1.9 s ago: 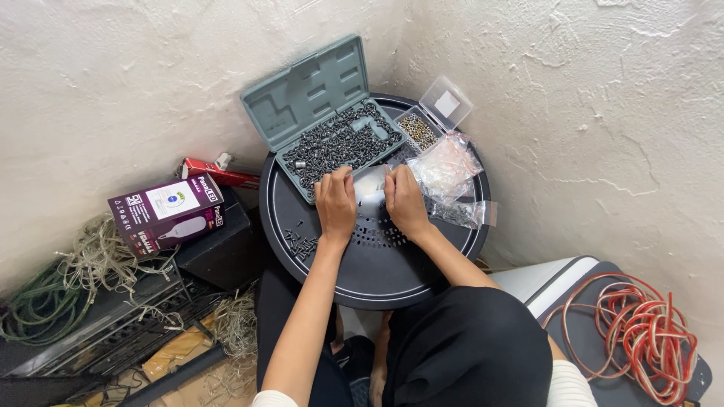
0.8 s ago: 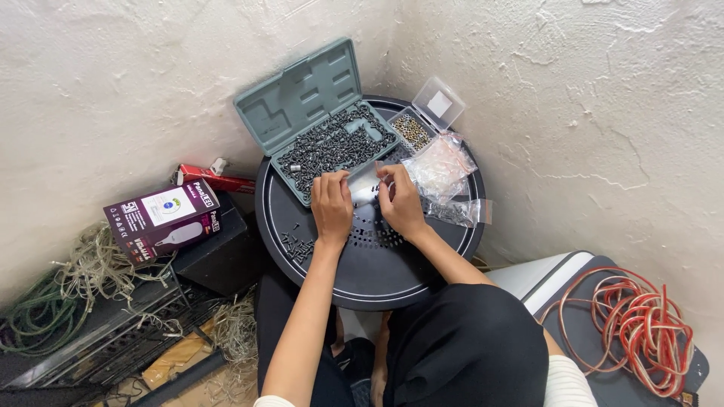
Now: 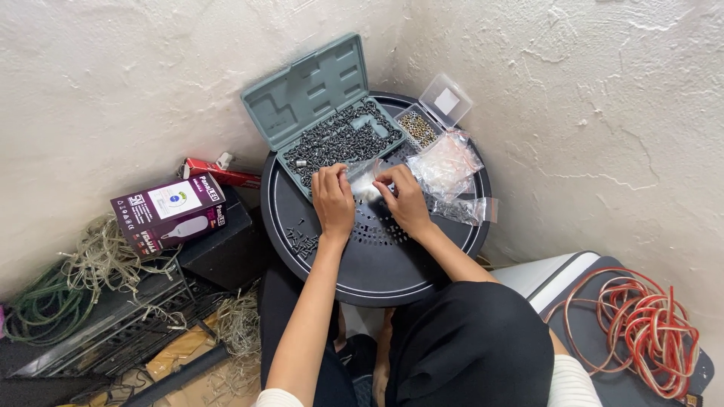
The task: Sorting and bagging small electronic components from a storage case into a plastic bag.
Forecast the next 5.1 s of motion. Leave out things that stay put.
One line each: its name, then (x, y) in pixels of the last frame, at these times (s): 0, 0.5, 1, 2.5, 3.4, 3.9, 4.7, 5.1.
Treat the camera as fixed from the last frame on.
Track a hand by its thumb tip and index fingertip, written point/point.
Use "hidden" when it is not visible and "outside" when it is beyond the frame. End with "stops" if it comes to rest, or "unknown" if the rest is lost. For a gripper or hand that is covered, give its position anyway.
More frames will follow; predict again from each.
small clear zip bag: (363, 180) (365, 178) (361, 183) (343, 185) (359, 186) (358, 190) (345, 182) (351, 186)
left hand: (340, 172)/(345, 170) (349, 175)/(350, 164) (375, 190)/(366, 164) (325, 174)/(344, 156) (363, 180)/(376, 175) (368, 182)/(381, 177) (335, 168)/(349, 157) (351, 172)/(363, 163)
right hand: (373, 181)/(378, 181) (374, 177)/(376, 178) (372, 180)/(364, 182) (360, 199)/(363, 201) (369, 174)/(364, 173) (370, 183)/(366, 188) (366, 206)/(370, 203) (384, 168)/(382, 167)

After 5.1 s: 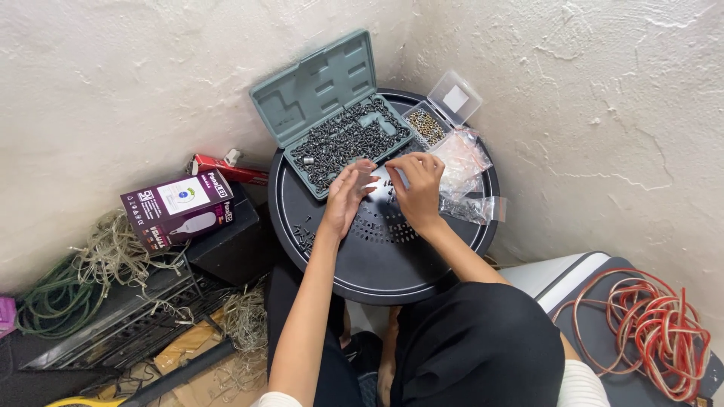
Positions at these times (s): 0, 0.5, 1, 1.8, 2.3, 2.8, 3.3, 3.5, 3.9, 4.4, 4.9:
small clear zip bag: (355, 183) (363, 185) (362, 184) (360, 174) (358, 138) (371, 143) (367, 136) (376, 131) (373, 140) (383, 146) (371, 173)
left hand: (356, 169)/(367, 161) (361, 171)/(376, 163) (355, 168)/(370, 163) (356, 155)/(375, 150) (362, 119)/(374, 120) (379, 129)/(395, 133) (378, 117)/(390, 122) (380, 120)/(394, 124) (386, 127)/(393, 130) (392, 131)/(402, 134) (378, 152)/(386, 154)
right hand: (389, 165)/(386, 164) (393, 174)/(387, 162) (379, 195)/(377, 180) (375, 187)/(383, 175) (385, 190)/(394, 179) (387, 191)/(393, 184) (388, 189)/(395, 184) (389, 190)/(397, 184) (390, 188)/(398, 183) (391, 190)/(397, 186) (396, 186)/(399, 185)

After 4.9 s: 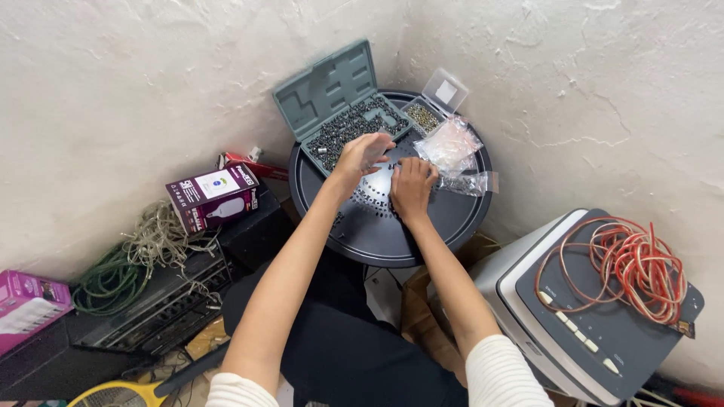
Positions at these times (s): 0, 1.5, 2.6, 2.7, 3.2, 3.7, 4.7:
left hand: (381, 132)/(387, 136) (344, 135)/(363, 139) (373, 133)/(389, 136) (370, 134)/(386, 137) (375, 132)/(391, 136) (388, 139)/(399, 143) (360, 134)/(380, 129)
right hand: (397, 166)/(400, 166) (401, 168)/(400, 168) (409, 169)/(407, 162) (407, 170)/(406, 161) (409, 170)/(408, 169) (407, 136)/(405, 134) (410, 166)/(411, 162)

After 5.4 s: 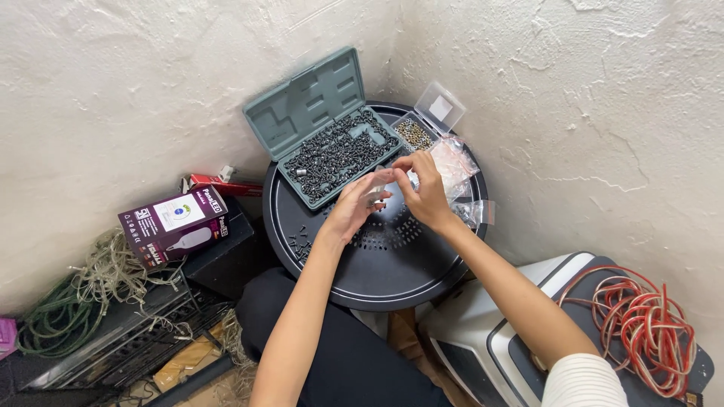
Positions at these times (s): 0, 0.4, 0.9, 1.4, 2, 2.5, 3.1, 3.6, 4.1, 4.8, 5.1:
small clear zip bag: (377, 188) (351, 181) (354, 181) (357, 181) (375, 193) (363, 187) (373, 194) (364, 191) (365, 189) (374, 194) (361, 188)
left hand: (374, 173)/(390, 172) (340, 166)/(360, 162) (342, 167)/(362, 161) (345, 167)/(365, 163) (372, 174)/(385, 176) (354, 170)/(373, 169) (371, 175)/(385, 176) (359, 172)/(375, 173) (357, 170)/(375, 169) (372, 175)/(385, 178) (355, 169)/(371, 169)
right hand: (395, 168)/(393, 167) (390, 192)/(389, 187) (387, 198)/(386, 193) (388, 196)/(388, 194) (390, 173)/(383, 163) (391, 202)/(390, 192) (395, 177)/(396, 174) (394, 173)/(393, 171) (386, 205)/(389, 203) (389, 175)/(388, 173) (391, 180)/(390, 172)

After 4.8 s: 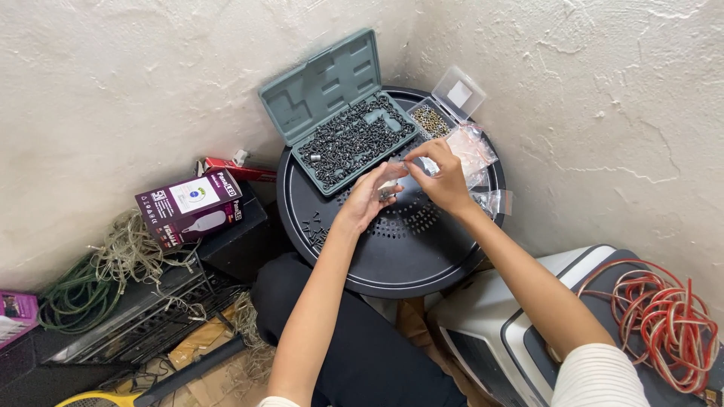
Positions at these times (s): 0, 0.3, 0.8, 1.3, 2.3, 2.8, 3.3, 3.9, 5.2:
small clear zip bag: (389, 181) (377, 174) (367, 171) (382, 180) (374, 177) (387, 183) (393, 181) (394, 185) (385, 182)
left hand: (388, 161)/(401, 164) (370, 155)/(387, 155) (360, 152)/(379, 150) (378, 160)/(393, 162) (371, 157)/(387, 156) (385, 164)/(397, 168) (390, 164)/(402, 169) (389, 162)/(408, 172) (380, 161)/(395, 165)
right hand: (406, 161)/(406, 158) (407, 167)/(406, 158) (394, 202)/(397, 196) (408, 161)/(408, 159) (399, 193)/(400, 188) (405, 157)/(405, 153) (400, 161)/(396, 168) (401, 160)/(399, 165) (402, 167)/(403, 164)

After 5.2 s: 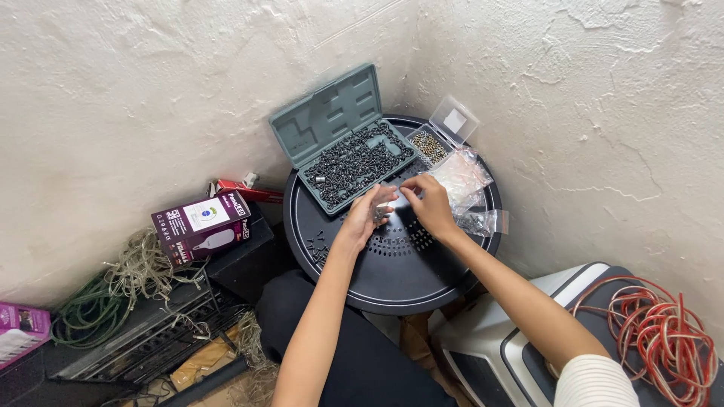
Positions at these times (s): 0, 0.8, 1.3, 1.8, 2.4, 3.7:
left hand: (379, 184)/(394, 188) (394, 189)/(406, 198) (392, 186)/(402, 194) (389, 185)/(411, 196) (407, 199)/(408, 198) (390, 190)/(394, 189)
right hand: (400, 189)/(401, 186) (402, 182)/(403, 184) (401, 186)/(398, 185) (401, 189)/(404, 191) (401, 180)/(405, 165) (394, 188)/(394, 186)

